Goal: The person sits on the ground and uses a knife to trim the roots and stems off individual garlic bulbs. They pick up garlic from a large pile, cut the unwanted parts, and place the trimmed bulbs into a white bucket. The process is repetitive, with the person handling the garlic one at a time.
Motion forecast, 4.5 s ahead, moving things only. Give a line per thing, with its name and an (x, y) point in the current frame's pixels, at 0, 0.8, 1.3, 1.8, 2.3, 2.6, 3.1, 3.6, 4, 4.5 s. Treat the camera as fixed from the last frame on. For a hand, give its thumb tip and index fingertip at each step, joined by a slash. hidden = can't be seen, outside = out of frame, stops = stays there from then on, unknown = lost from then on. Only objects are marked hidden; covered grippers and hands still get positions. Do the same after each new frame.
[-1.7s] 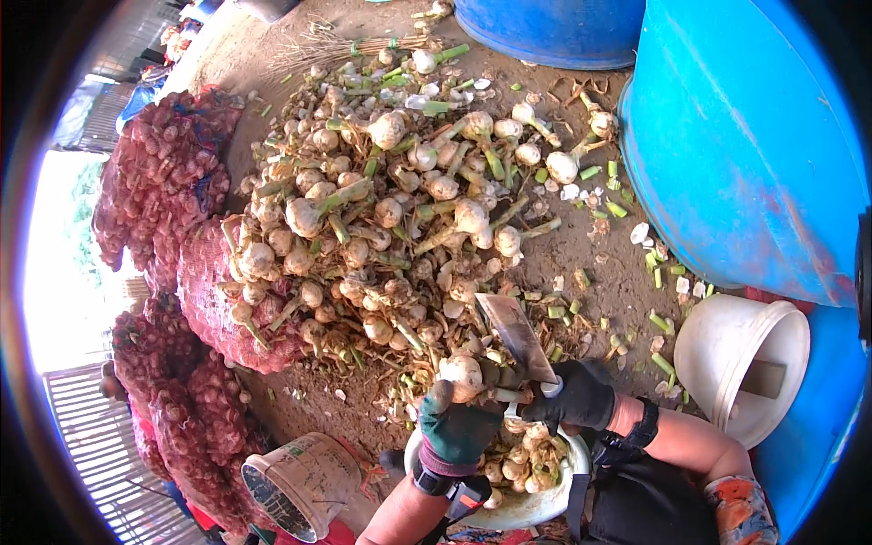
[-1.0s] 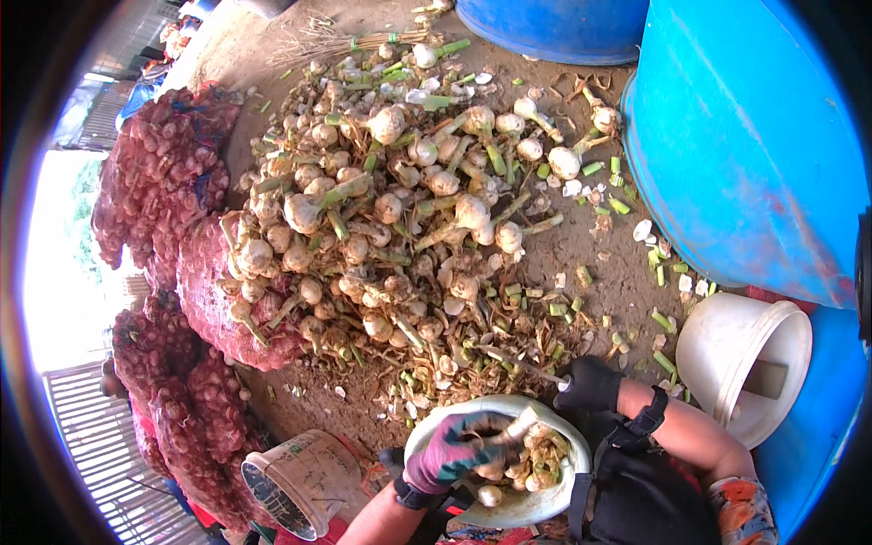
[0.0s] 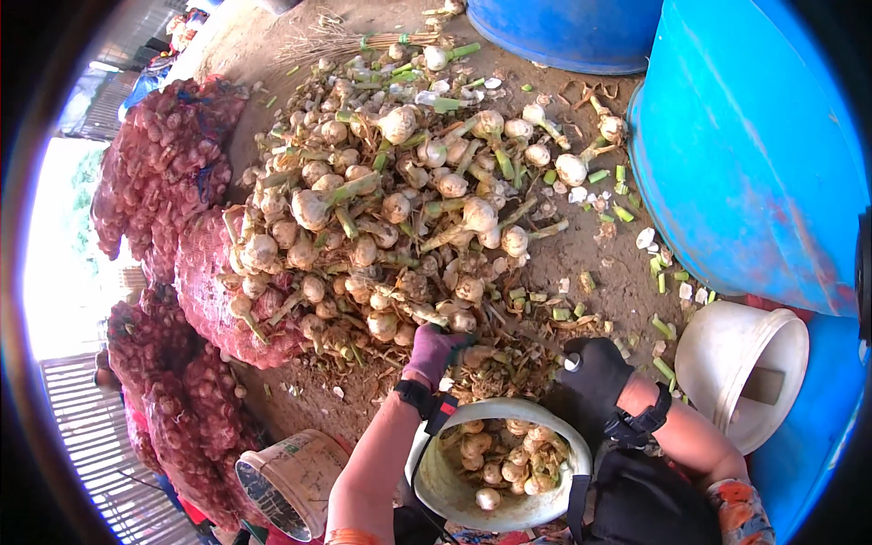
cleaver knife: (531, 335) (505, 408) (546, 326) (557, 306) (528, 374) (535, 344) (537, 352) (482, 414) (498, 421) (544, 327)
garlic bulb: (473, 356) (500, 379) (466, 362) (493, 413) (503, 458) hidden hidden hidden hidden hidden
garlic bulb: (383, 324) (383, 324) (383, 324) (383, 324) (383, 324) (410, 327) (449, 331) (476, 370) (499, 390) (462, 358)
left hand: (469, 336)/(464, 323) (495, 400)/(499, 369) (442, 374)/(480, 342) (530, 417)/(528, 401) (508, 460)/(523, 423) (416, 307)/(374, 302) (457, 350)/(438, 308) (478, 387)/(475, 349) (500, 421)/(513, 386) (422, 369)/(472, 325)
right hand: (563, 371)/(567, 362) (557, 400)/(551, 388) (552, 387)/(559, 381) (558, 377)/(565, 366) (565, 409)/(578, 395) (563, 390)/(569, 379) (556, 384)/(562, 376) (537, 408)/(535, 393) (547, 404)/(543, 392) (541, 412)/(539, 395)

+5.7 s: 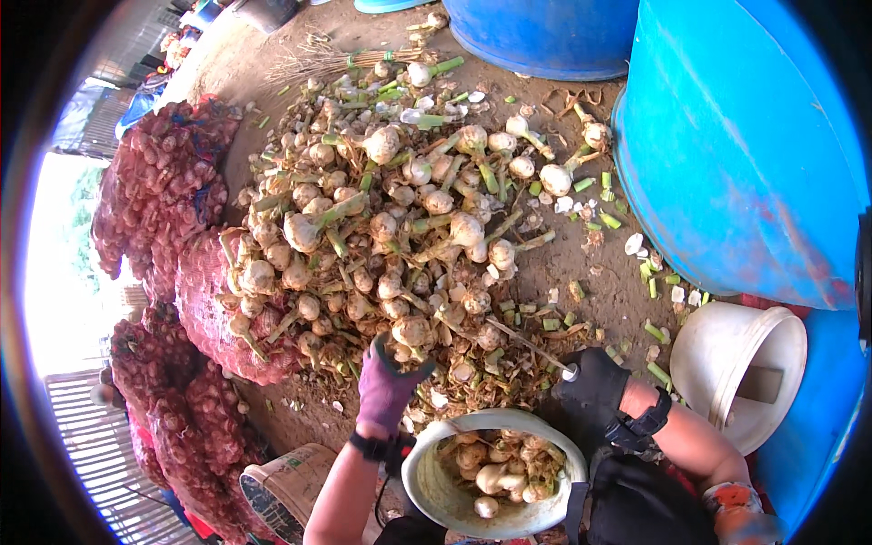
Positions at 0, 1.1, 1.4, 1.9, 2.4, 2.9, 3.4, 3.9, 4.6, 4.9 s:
cleaver knife: (531, 347) (473, 423) (535, 347) (496, 411) (495, 452) (531, 367) (524, 331) (533, 329) (544, 348) (541, 344)
garlic bulb: (410, 331) (468, 391) (498, 423) (506, 435) (494, 406) (499, 455) (450, 380) (489, 439) (499, 463) (499, 463)
left hand: (435, 366)/(391, 336) (482, 423)/(472, 377) (509, 479)/(515, 392) (498, 469)/(518, 413) (514, 426)/(503, 390) (494, 461)/(515, 421) (454, 398)/(465, 361) (502, 432)/(507, 417) (464, 451)/(462, 407) (327, 352)/(311, 354)
right hand: (559, 389)/(564, 382) (524, 412)/(523, 400) (563, 370)/(567, 362) (542, 416)/(539, 399) (556, 439)/(543, 420) (566, 379)/(567, 372) (525, 419)/(547, 410) (547, 393)/(559, 375) (571, 393)/(575, 385) (567, 391)/(574, 381)

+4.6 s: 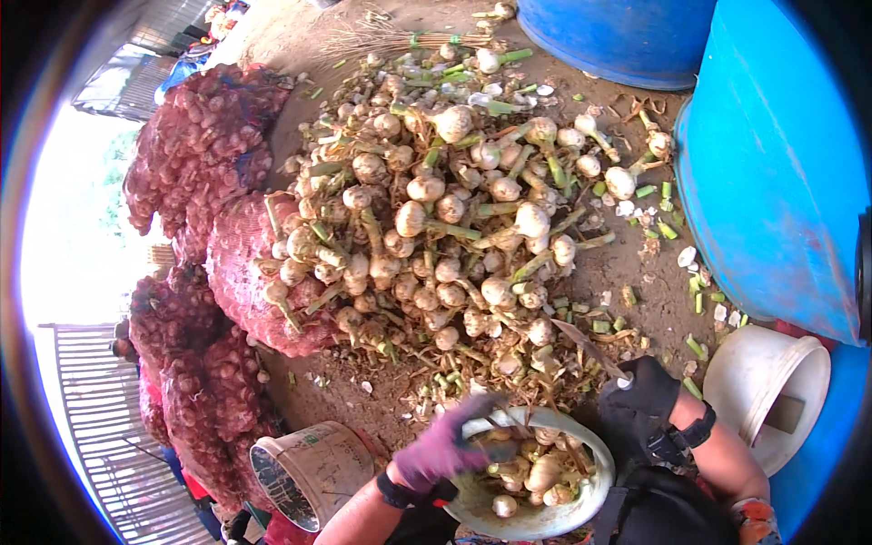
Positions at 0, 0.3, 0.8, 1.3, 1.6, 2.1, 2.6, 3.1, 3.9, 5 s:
cleaver knife: (591, 350) (590, 345) (574, 350) (553, 370) (506, 410) (509, 430) (576, 336) (590, 314) (568, 344) (546, 368)
garlic bulb: hidden (346, 320) (440, 344) (444, 338) (504, 374) (519, 396) (496, 359) (504, 391) (523, 439) hidden
garlic bulb: hidden hidden (460, 378) (460, 378) (460, 378) (460, 378) (460, 378) (460, 378) (463, 378) (518, 450)
left hand: (505, 448)/(509, 402) (365, 331)/(345, 331) (453, 388)/(450, 367) (462, 356)/(455, 334) (516, 416)/(510, 354) (497, 384)/(536, 388) (455, 366)/(528, 331) (511, 389)/(514, 367) (475, 402)/(453, 363) (527, 494)/(550, 448)
right hand: (612, 399)/(616, 391) (610, 396)/(617, 387) (592, 401)/(600, 391) (581, 401)/(590, 391) (559, 410)/(560, 399) (570, 422)/(567, 408) (568, 415)/(571, 404) (581, 387)/(591, 378) (585, 399)/(588, 391) (590, 382)/(591, 375)

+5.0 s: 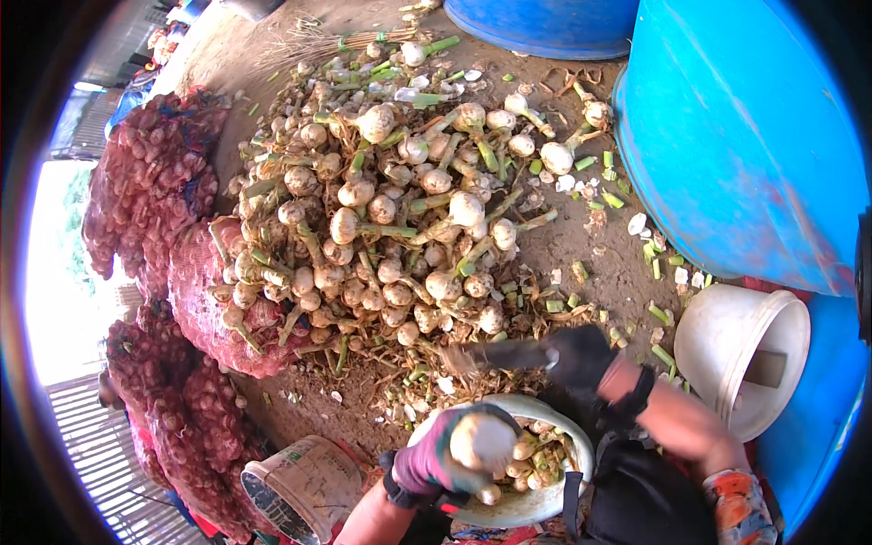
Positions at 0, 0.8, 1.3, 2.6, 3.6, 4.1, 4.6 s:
cleaver knife: (501, 356) (520, 310) (538, 305) (530, 322) hidden hidden (615, 396)
garlic bulb: (481, 441) (482, 431) (541, 438) stops
garlic bulb: hidden hidden hidden (503, 362) (239, 509) outside outside
left hand: (491, 486)/(510, 437) (498, 423)/(504, 403) (487, 367)/(487, 324) (524, 391)/(517, 362) (229, 507)/(234, 493) outside outside
right hand: (549, 364)/(549, 356) (537, 371)/(547, 358) (561, 363)/(569, 353) (548, 371)/(553, 363) (576, 344)/(586, 335) (645, 275)/(648, 249) (658, 454)/(675, 426)

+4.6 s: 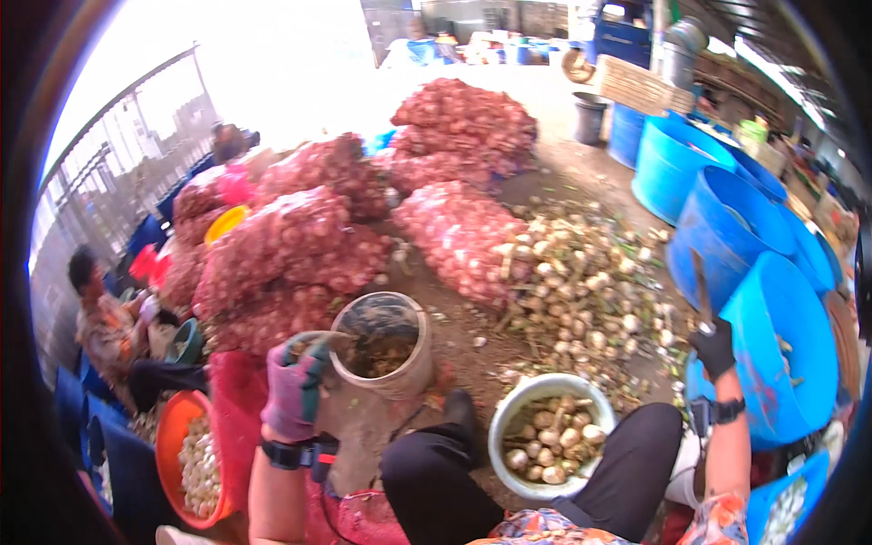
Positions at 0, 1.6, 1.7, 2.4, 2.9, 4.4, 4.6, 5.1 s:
cleaver knife: (702, 289) (625, 368) (624, 368) (625, 339) (602, 356) (627, 345) (604, 360) (615, 364)
garlic bulb: hidden hidden hidden (603, 364) (604, 342) (594, 358) (602, 356) hidden
left hand: (329, 337)/(345, 337) (560, 334)/(553, 338) (558, 335)/(552, 338) (599, 377)/(604, 355) (611, 357)/(606, 343) (607, 362)/(603, 368) (606, 349)/(606, 362) (590, 334)/(573, 314)
right hand: (699, 335)/(702, 326) (616, 390)/(619, 388) (617, 389)/(620, 388) (614, 363)/(615, 366) (616, 367)/(621, 366) (622, 369)/(626, 369) (611, 388)/(614, 391) (615, 386)/(617, 389)

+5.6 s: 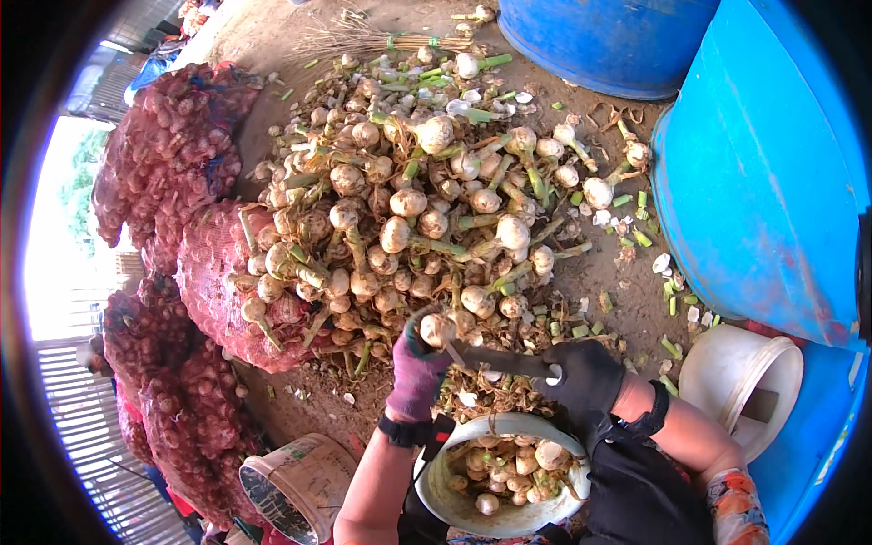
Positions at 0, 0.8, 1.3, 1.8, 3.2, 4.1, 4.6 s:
cleaver knife: (501, 361) (506, 365) (508, 324) (511, 352) (506, 369) (542, 352) (539, 308)
garlic bulb: (436, 328) (489, 438) (460, 383) (471, 399) hidden hidden hidden
garlic bulb: hidden hidden hidden hidden (483, 344) (531, 425) (486, 399)
left hand: (460, 345)/(435, 310) (511, 455)/(506, 424) (441, 387)/(475, 350) (489, 400)/(483, 388) (481, 378)/(471, 331) (541, 463)/(544, 403) (454, 377)/(494, 356)
right hand: (539, 385)/(545, 372) (547, 376)/(545, 372) (524, 407)/(533, 390) (543, 401)/(553, 387) (553, 390)/(559, 378) (572, 365)/(577, 361) (545, 394)/(550, 373)

